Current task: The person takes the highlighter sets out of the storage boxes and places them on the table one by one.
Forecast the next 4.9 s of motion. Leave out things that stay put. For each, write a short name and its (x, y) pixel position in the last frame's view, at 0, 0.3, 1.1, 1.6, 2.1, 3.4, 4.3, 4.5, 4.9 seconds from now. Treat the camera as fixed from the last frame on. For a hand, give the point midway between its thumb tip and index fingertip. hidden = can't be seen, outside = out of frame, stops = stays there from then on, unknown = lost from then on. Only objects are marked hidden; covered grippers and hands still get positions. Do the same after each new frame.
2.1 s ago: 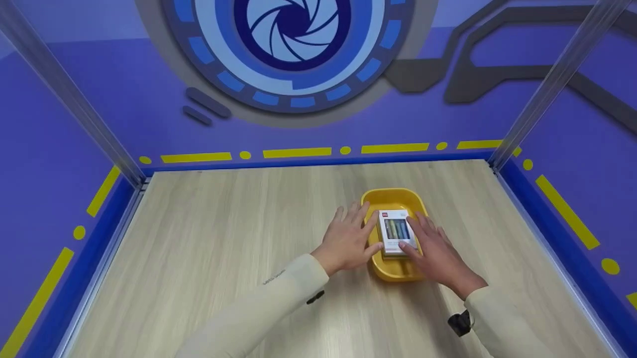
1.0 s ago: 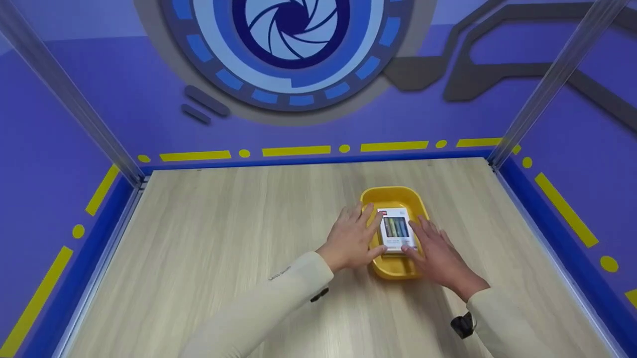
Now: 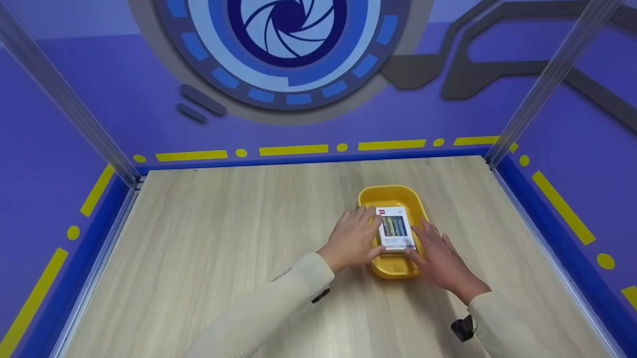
left hand: (386, 236) (386, 237) (389, 239) (392, 240) (397, 244) (406, 244) (410, 243) stops
right hand: (411, 243) (410, 243) (414, 248) (416, 249) (418, 251) (418, 255) stops

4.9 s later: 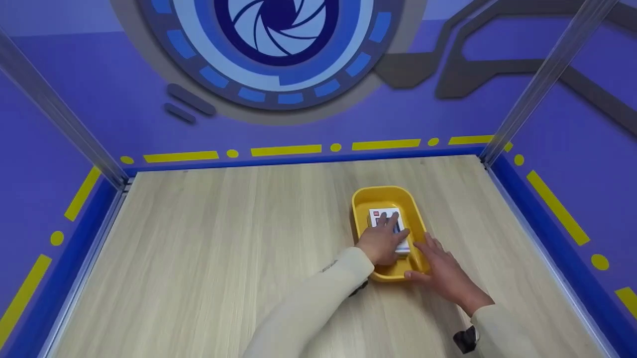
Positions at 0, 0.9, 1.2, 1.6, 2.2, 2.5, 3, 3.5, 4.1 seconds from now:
white highlighter box: (389, 230) (390, 230) (389, 230) (388, 229) (387, 228) (386, 226) (386, 227) (379, 226) (371, 224)
left hand: (408, 246) (408, 247) (407, 249) (406, 249) (405, 246) (404, 246) (404, 246) (399, 246) (391, 243)

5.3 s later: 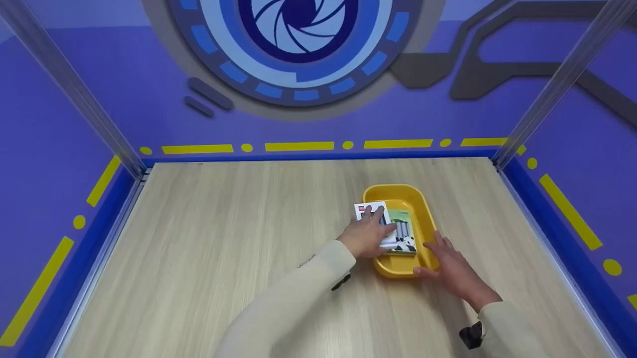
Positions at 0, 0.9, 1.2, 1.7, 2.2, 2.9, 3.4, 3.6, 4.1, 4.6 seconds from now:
white highlighter box: hidden (370, 225) (367, 226) (364, 227) (358, 226) (350, 228) (345, 231) (344, 233) (344, 237) (343, 242)

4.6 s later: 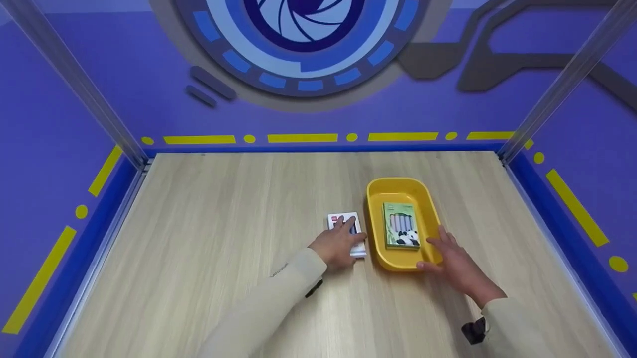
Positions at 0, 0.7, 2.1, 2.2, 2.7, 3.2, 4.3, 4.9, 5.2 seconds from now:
left hand: (366, 250) (363, 253) (362, 244) (362, 243) (363, 240) (365, 233) (378, 225) (388, 226) (392, 226)

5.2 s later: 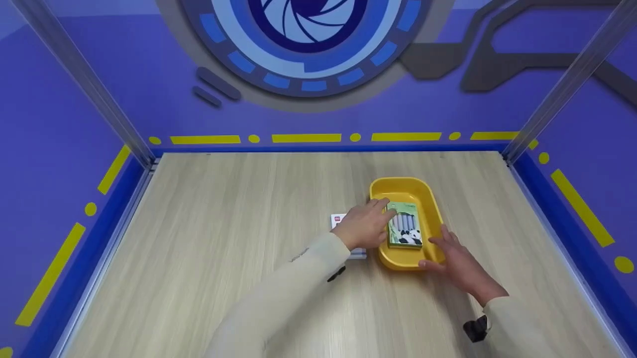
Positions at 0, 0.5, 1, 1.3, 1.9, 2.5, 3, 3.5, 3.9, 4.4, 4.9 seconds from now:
left hand: (395, 225) (400, 228) (403, 229) (406, 231) (413, 237) (416, 241) stops

